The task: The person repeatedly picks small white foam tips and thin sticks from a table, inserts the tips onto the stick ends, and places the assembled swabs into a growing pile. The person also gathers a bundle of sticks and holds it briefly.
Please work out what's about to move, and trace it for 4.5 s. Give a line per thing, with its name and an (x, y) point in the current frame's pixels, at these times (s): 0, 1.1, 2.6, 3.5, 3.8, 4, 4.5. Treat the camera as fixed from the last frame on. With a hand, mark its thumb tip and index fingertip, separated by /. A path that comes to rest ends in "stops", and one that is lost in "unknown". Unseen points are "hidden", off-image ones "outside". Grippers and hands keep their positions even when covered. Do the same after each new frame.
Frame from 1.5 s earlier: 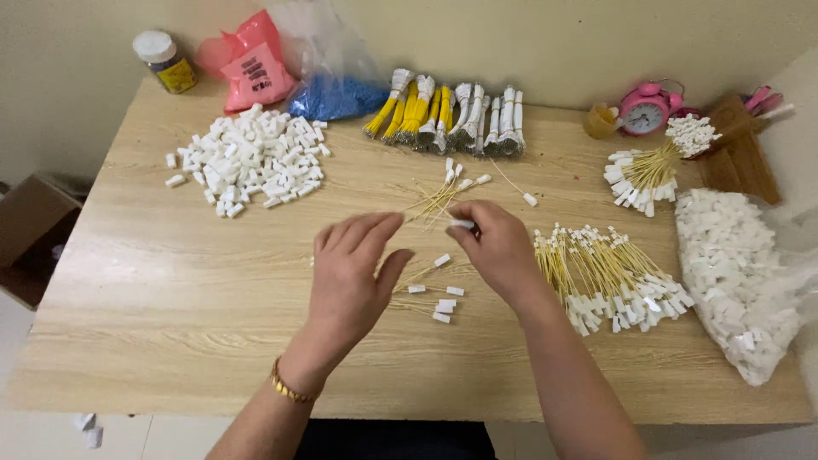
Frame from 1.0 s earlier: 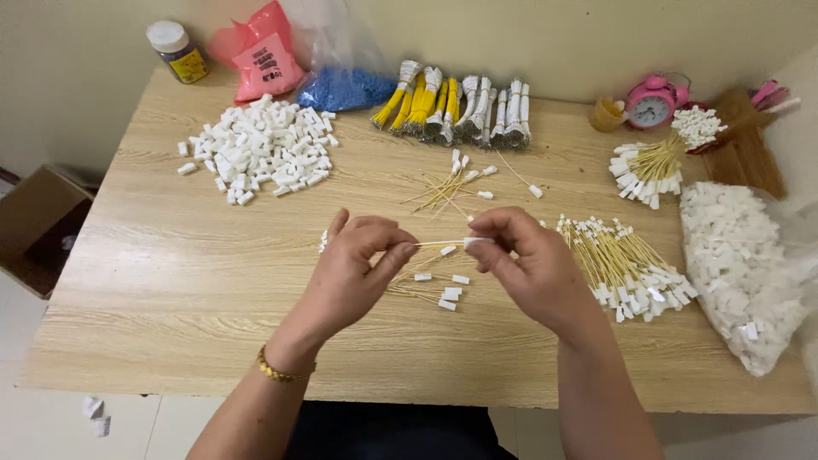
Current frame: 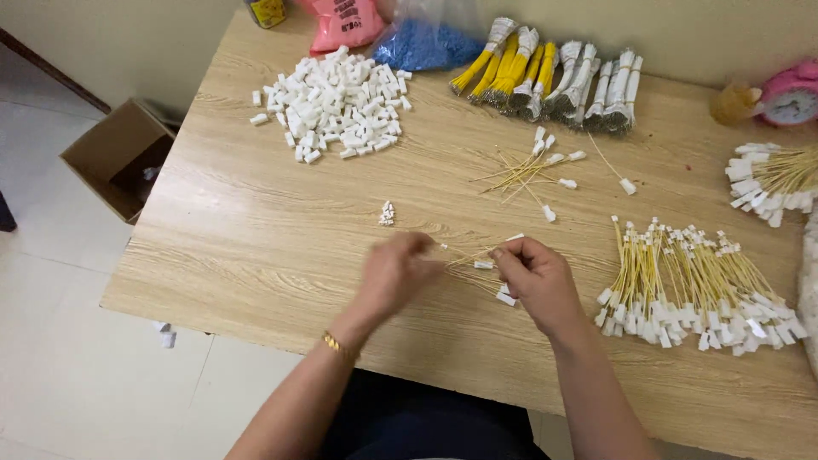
yellow-white wire pair with white plug: (486, 253) (518, 267) (526, 287) (520, 278) stops
tiny white connector tip: hidden (440, 229) (500, 274) (493, 265) stops
left hand: (438, 267)/(433, 242) (443, 234)/(436, 227) (495, 274)/(496, 264) (483, 256)/(491, 255) stops
right hand: (497, 255)/(494, 259) (511, 271)/(512, 264) (541, 282)/(531, 300) (527, 278)/(524, 288) (529, 279)/(527, 289) (530, 277)/(530, 291) (529, 278)/(534, 294)

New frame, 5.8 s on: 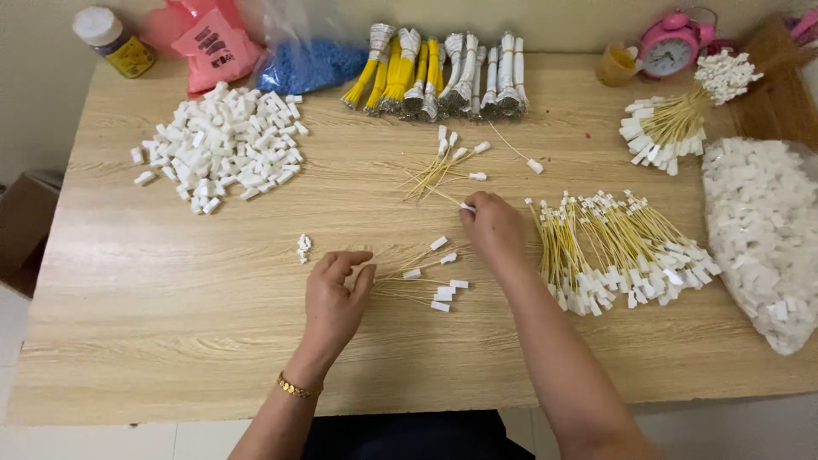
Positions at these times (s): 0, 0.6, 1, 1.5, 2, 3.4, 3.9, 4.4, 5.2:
yellow-white wire pair with white plug: (445, 195) (414, 297) (408, 278) (397, 294) (415, 267) (419, 299) (431, 298) (431, 300) (419, 305)
tiny white connector tip: hidden hidden hidden hidden (298, 254) (378, 272) (395, 283) (399, 286) (392, 284)
left hand: (371, 269)/(371, 258) (410, 304)/(412, 290) (356, 287)/(361, 286) (387, 298)/(386, 303) (304, 269)/(300, 261) (370, 272)/(382, 258) (381, 283)/(395, 275) stops
right hand: (461, 216)/(467, 209) (427, 302)/(421, 283) (441, 291)/(442, 252) (399, 294)/(399, 291) (417, 269)/(418, 271) (412, 305)/(411, 302) (412, 305)/(414, 312) (417, 301)/(416, 314) (403, 320)/(395, 322)

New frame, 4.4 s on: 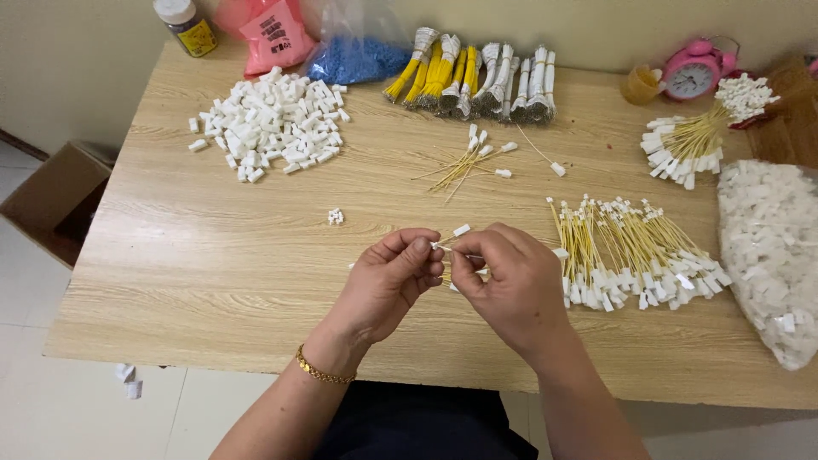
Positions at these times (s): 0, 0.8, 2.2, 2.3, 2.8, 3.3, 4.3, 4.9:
yellow-white wire pair with white plug: (465, 254) (455, 257) (441, 243) (441, 243) (441, 243) hidden hidden hidden
yellow-white wire pair with white plug: (479, 171) (479, 171) (483, 165) (482, 168) (493, 158) (436, 264) (421, 260) (429, 248)
left hand: (422, 242)/(435, 238) (418, 239)/(429, 237) (383, 243)/(384, 237) (381, 243)/(380, 234) (398, 244)/(393, 213) (436, 268)/(436, 261) (411, 268)/(409, 265) (337, 225)/(329, 220)
right hand: (457, 246)/(456, 255) (445, 258)/(439, 258) (504, 181)/(511, 167) (497, 178)/(505, 164) (506, 170)/(506, 155) (447, 267)/(443, 247) (434, 249)/(429, 257) (432, 253)/(432, 253)

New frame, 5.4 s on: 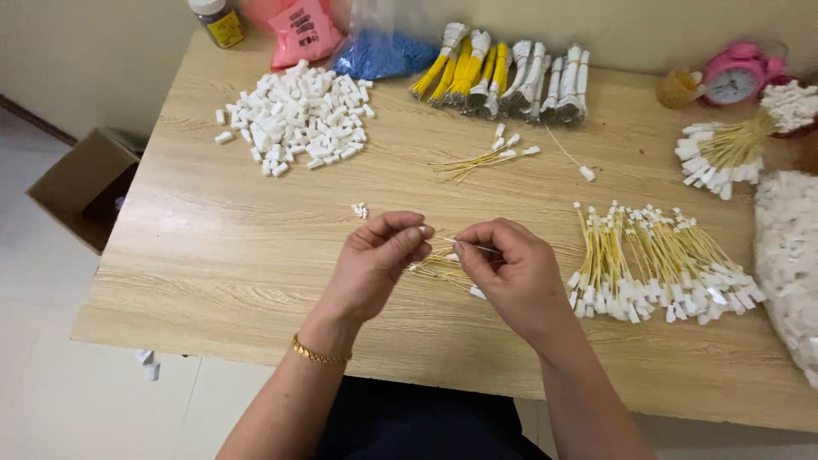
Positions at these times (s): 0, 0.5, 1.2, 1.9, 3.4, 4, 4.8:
tiny white connector tip: (423, 230) (444, 247) (445, 247) (448, 252) (454, 251) (461, 250) hidden
left hand: (420, 232)/(420, 219) (437, 247)/(445, 235) (440, 248)/(449, 237) (443, 250)/(449, 240) (447, 251)/(454, 242) (456, 249)/(461, 241) (413, 236)/(415, 224)
right hand: (459, 245)/(459, 243) (473, 255)/(476, 260) (480, 251)/(478, 263) (464, 256)/(463, 261) (475, 257)/(478, 266) (474, 249)/(474, 259) (528, 151)/(527, 141)

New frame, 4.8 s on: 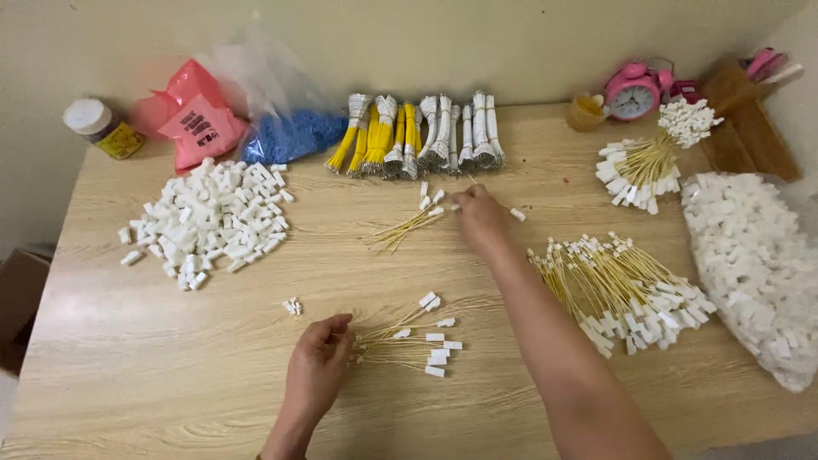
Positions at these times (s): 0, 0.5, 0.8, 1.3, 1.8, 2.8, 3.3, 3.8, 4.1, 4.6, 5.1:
yellow-white wire pair with white plug: (435, 216) (440, 292) (430, 347) (398, 378) (378, 350) (370, 351) (393, 325) (398, 333) (407, 350) (405, 382) (399, 391)
tiny white connector tip: hidden hidden hidden hidden hidden hidden hidden hidden (306, 327) (367, 364) (369, 373)
left hand: (349, 336)/(350, 320) (419, 321)/(409, 281) (417, 361)/(423, 353) (385, 378)/(399, 378) (332, 372)/(340, 367) (358, 357)/(360, 361) (295, 299)/(283, 291) (294, 304)/(290, 303) (305, 328)/(300, 316) (354, 369)/(363, 351) (357, 376)/(370, 360)
right hand: (455, 214)/(452, 202) (455, 295)/(452, 293) (456, 361)/(454, 352) (410, 397)/(401, 398) (417, 374)/(417, 347) (368, 357)/(368, 352) (386, 323)/(388, 324) (392, 337)/(393, 336) (393, 360)/(395, 359) (381, 407)/(383, 410) (383, 409)/(375, 433)

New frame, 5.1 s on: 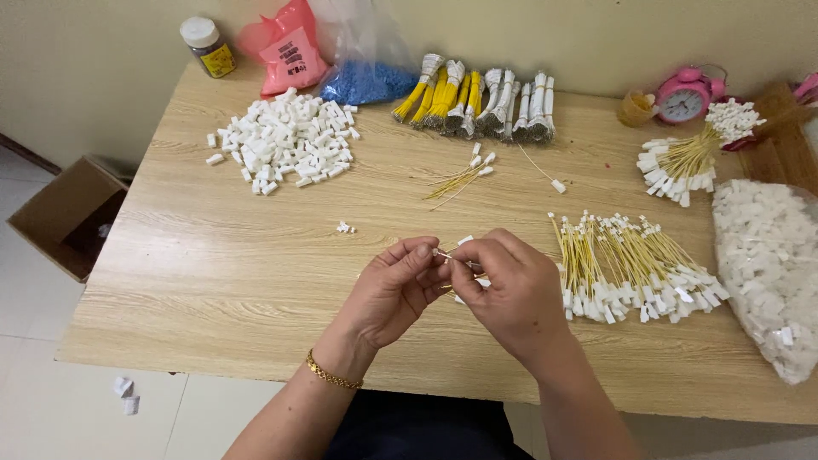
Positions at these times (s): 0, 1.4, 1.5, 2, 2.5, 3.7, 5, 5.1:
yellow-white wire pair with white plug: (461, 261) (458, 253) (458, 254) (461, 254) (457, 252) (448, 238) hidden hidden
yellow-white wire pair with white plug: (463, 188) (463, 188) (463, 188) (463, 188) (463, 188) (474, 188) (425, 260) (426, 264)
left hand: (425, 249)/(436, 241) (420, 246)/(430, 242) (419, 245)/(429, 240) (424, 250)/(433, 242) (432, 250)/(436, 245) (405, 234)/(405, 223) (415, 258)/(416, 261) (415, 263)/(419, 267)
right hand: (460, 250)/(455, 261) (451, 253)/(458, 257) (453, 251)/(456, 258) (459, 245)/(461, 256) (454, 239)/(456, 249) (495, 192)/(495, 182) (425, 257)/(419, 257) (427, 265)/(423, 263)

